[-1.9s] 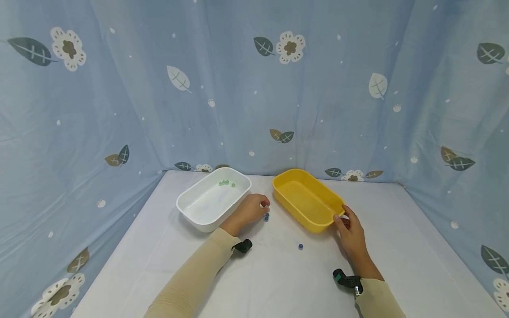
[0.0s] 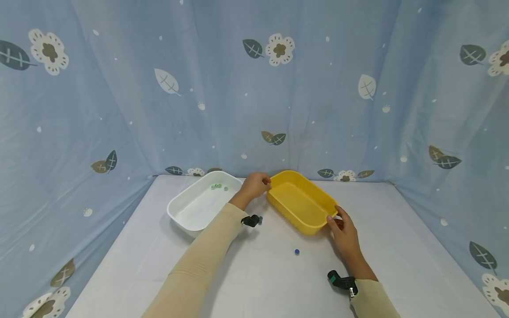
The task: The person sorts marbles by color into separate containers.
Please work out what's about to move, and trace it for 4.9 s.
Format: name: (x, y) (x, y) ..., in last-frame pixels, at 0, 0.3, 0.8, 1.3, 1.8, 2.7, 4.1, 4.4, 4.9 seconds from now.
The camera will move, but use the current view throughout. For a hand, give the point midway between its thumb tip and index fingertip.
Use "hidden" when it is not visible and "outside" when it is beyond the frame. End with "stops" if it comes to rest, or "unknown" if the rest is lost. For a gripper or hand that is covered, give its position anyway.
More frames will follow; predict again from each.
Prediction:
left hand: (269, 186) (270, 186) (271, 192) (274, 210) (283, 232) (295, 249) (298, 257) (295, 252) (294, 250)

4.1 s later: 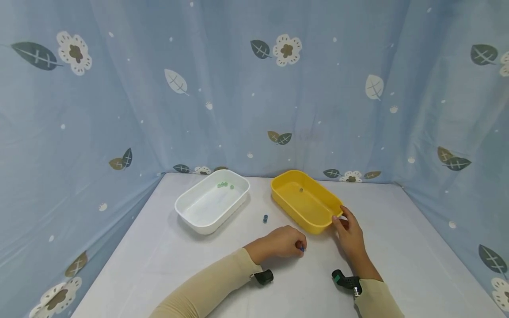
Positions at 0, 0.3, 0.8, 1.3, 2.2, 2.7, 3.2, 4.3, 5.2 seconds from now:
dark blue marble: (303, 248) (300, 245) (299, 244) (290, 224) hidden hidden hidden hidden hidden
left hand: (303, 256) (300, 251) (299, 249) (291, 229) (281, 197) (279, 192) (278, 191) (274, 199) (267, 219)

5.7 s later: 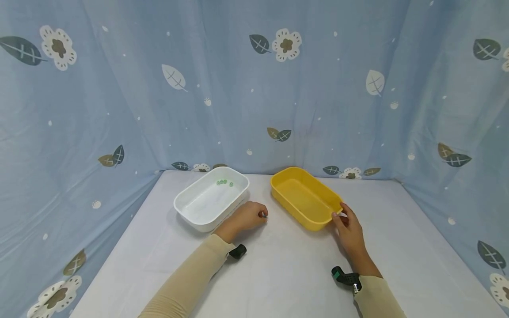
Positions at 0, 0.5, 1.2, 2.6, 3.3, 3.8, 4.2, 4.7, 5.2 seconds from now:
teal blue marble: (264, 216) (264, 216) (278, 205) (320, 199) hidden hidden hidden hidden hidden
left hand: (265, 221) (264, 222) (279, 209) (292, 203) (278, 204) (268, 211) (266, 214) stops

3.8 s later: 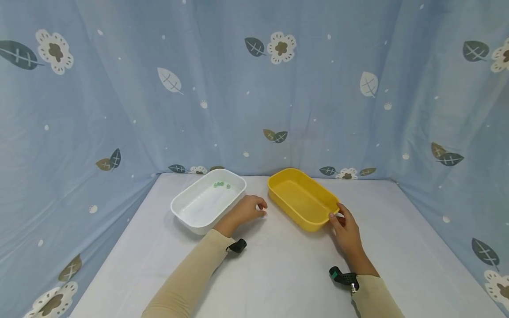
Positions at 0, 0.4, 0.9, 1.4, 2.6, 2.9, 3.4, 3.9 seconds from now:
teal blue marble: (262, 214) (262, 214) (262, 213) (261, 213) (280, 209) (286, 208) (294, 208) hidden
left hand: (265, 212) (263, 215) (262, 217) (262, 219) (281, 212) (286, 211) (296, 211) (303, 216)

